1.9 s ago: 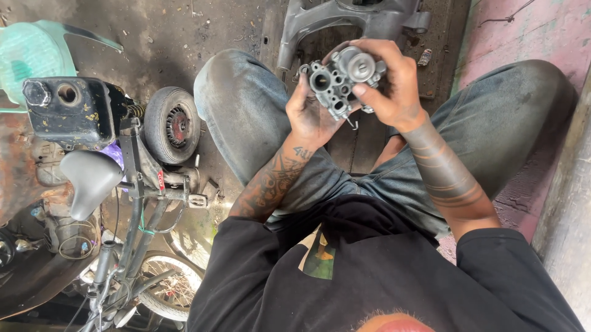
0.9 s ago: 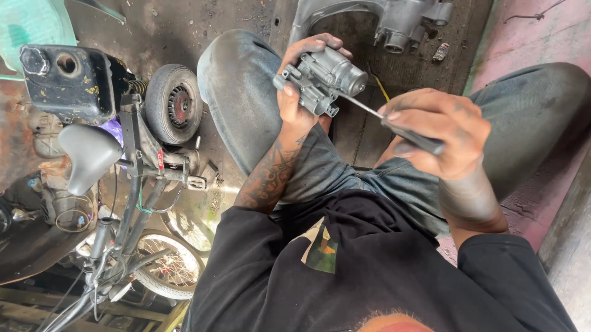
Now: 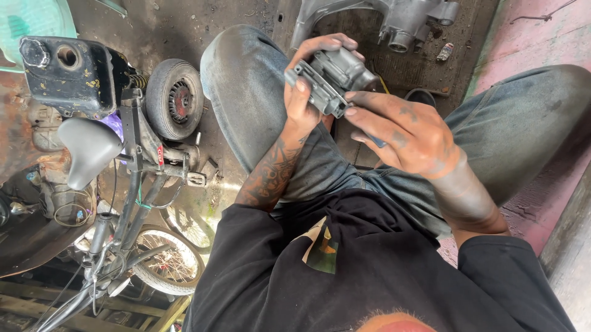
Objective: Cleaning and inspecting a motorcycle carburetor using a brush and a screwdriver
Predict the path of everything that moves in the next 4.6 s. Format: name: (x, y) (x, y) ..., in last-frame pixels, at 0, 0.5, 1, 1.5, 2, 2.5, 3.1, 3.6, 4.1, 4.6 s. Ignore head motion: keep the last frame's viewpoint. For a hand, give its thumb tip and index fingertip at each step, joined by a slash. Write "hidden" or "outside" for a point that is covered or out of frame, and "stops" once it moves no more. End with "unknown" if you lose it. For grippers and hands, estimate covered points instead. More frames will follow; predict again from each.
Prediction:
grey metal carburetor: (329, 80) (330, 82) (325, 79) (325, 80) (333, 76) (339, 79) (357, 87) (361, 94) (367, 93) (342, 88)
dark-handled flat screwdriver: (362, 127) (368, 126) (360, 123) (363, 121) (363, 110) (373, 108) (390, 77) (396, 76) (400, 67) (417, 68)
left hand: (304, 80)/(336, 48) (302, 78)/(336, 48) (291, 70)/(329, 44) (293, 70)/(331, 45) (305, 60)/(336, 40) (321, 62)/(347, 45) (344, 61)/(368, 58) (355, 68)/(376, 71) (360, 64)/(381, 67) (317, 54)/(356, 59)
right hand: (356, 128)/(354, 109) (364, 134)/(365, 119) (355, 131)/(355, 117) (360, 128)/(357, 115) (367, 124)/(363, 107) (369, 114)/(373, 96) (370, 86)/(378, 74) (375, 84)/(381, 71) (380, 72)/(384, 59) (394, 75)/(412, 64)

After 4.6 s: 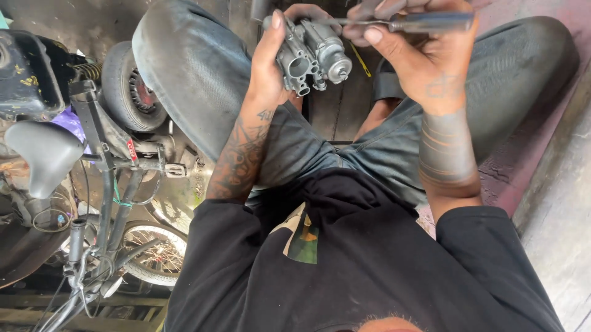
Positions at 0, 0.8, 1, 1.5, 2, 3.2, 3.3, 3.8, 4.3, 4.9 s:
grey metal carburetor: (310, 55) (331, 65) (328, 62) (330, 62) (332, 63) (334, 65) (335, 66) (331, 62) (324, 55) (325, 65)
dark-handled flat screwdriver: (392, 22) (431, 44) (372, 46) (377, 47) (367, 36) (385, 37) (380, 40) (378, 51) outside (400, 94)
left hand: (276, 18)/(323, 19) (310, 31)/(350, 31) (303, 26)/(343, 24) (311, 28)/(345, 25) (316, 29)/(344, 22) (312, 32)/(347, 29) (314, 30)/(349, 29) (308, 28)/(345, 21) (341, 77)/(313, 15) (351, 94)/(308, 40)
right hand: (367, 34)/(386, 17) (377, 49)/(411, 34) (346, 52)/(360, 44) (352, 50)/(362, 46) (347, 43)/(366, 43) (355, 42)/(373, 36) (354, 44)/(370, 42) (353, 51)/(364, 48) outside (363, 101)/(391, 87)

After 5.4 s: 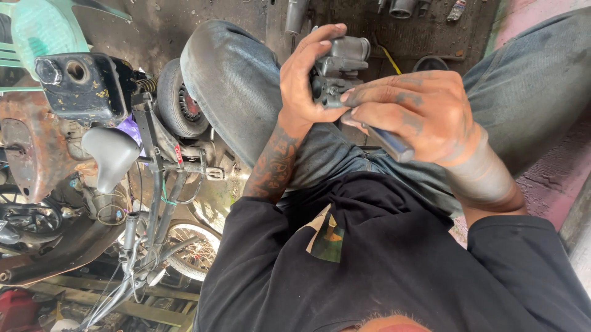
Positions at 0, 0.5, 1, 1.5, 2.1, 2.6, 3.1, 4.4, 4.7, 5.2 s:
grey metal carburetor: (338, 70) (326, 63) (322, 69) (330, 73) (321, 79) (353, 147) (355, 65) (352, 71) (366, 53) (367, 49)
dark-handled flat screwdriver: (377, 130) (395, 94) (482, 74) (385, 124) (557, 6) outside outside (545, 15) (452, 94) (427, 99)
left hand: (363, 89)/(329, 46) (352, 69)/(320, 38) (346, 93)/(300, 47) (359, 92)/(317, 51) (354, 103)/(306, 68) (391, 206)/(334, 145) (387, 94)/(344, 43) (377, 102)/(334, 52) (389, 81)/(359, 35) (385, 75)/(360, 27)
right hand: (348, 114)/(357, 113) (371, 101)/(373, 101) (460, 89)/(485, 63) (354, 118)/(366, 112) outside/(588, 25) (586, 19)/(548, 19) outside (582, 11)/outside (404, 98)/(432, 80) (386, 91)/(415, 84)

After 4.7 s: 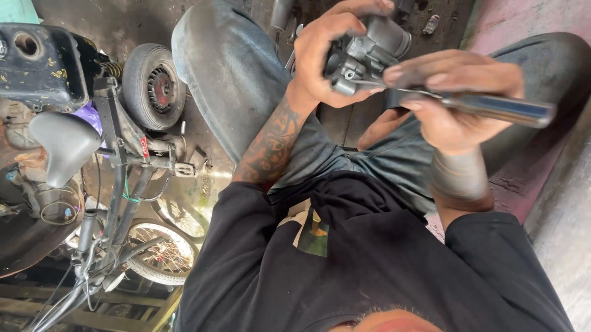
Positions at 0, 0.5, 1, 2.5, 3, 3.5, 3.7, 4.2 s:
grey metal carburetor: (367, 53) (368, 50) (370, 46) (335, 28) (348, 29) (348, 36) (351, 42) (352, 40)
dark-handled flat screwdriver: (452, 99) (427, 102) (419, 92) (394, 90) (383, 68) (375, 91) (397, 73) (414, 86)
left hand: (386, 83)/(363, 35) (382, 77)/(363, 27) (393, 74)/(368, 29) (276, 5)/outside (307, 12)/outside (304, 3)/outside (315, 3)/(352, 4) (309, 0)/(350, 1)
right hand: (405, 100)/(436, 84) (387, 92)/(418, 87) (382, 85)/(403, 80) (361, 71)/(380, 76) (359, 52)/(371, 52) (352, 139)/(353, 66) (373, 71)/(381, 56) (382, 83)/(399, 77)

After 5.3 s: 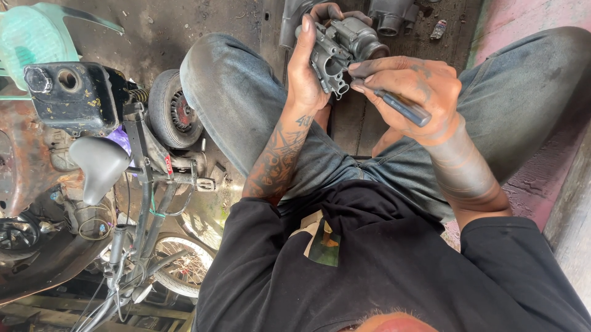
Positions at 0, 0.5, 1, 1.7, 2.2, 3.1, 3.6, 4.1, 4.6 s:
grey metal carburetor: (345, 53) (346, 55) (346, 55) (338, 56) (339, 52) (316, 51) (279, 53) (240, 56) (333, 29)
dark-handled flat screwdriver: (386, 97) (387, 97) (387, 97) (401, 106) (389, 86) (472, 88) (495, 60) (511, 52) (425, 95)
left hand: (304, 23)/(337, 19) (306, 26)/(338, 23) (306, 27)/(338, 23) (291, 25)/(333, 20) (303, 29)/(330, 20) (280, 26)/(306, 16) unknown
right hand: (359, 86)/(369, 82) (359, 90)/(371, 85) (358, 89)/(371, 84) (365, 94)/(387, 92) (360, 76)/(374, 72) (425, 78)/(472, 74) (455, 41)/(501, 43) (487, 44)/(526, 42) (392, 91)/(423, 84)

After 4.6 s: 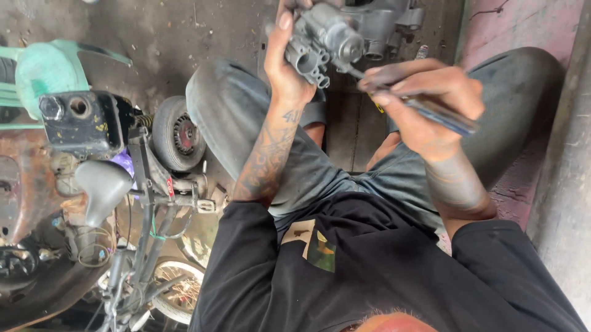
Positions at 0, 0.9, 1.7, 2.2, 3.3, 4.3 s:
grey metal carburetor: (320, 44) (326, 50) (326, 62) (328, 60) (300, 54) (292, 45)
dark-handled flat screwdriver: (406, 100) (420, 79) (406, 114) (369, 113) (367, 113) (427, 127)
left hand: (288, 22)/(310, 9) (305, 34)/(314, 17) (289, 40)/(315, 29) (300, 44)/(314, 30) (254, 29)/(289, 20) (261, 28)/(275, 17)
right hand: (376, 98)/(403, 89) (385, 110)/(395, 94) (385, 112)/(385, 103) (353, 107)/(351, 94) (353, 123)/(356, 104) (412, 128)/(406, 133)

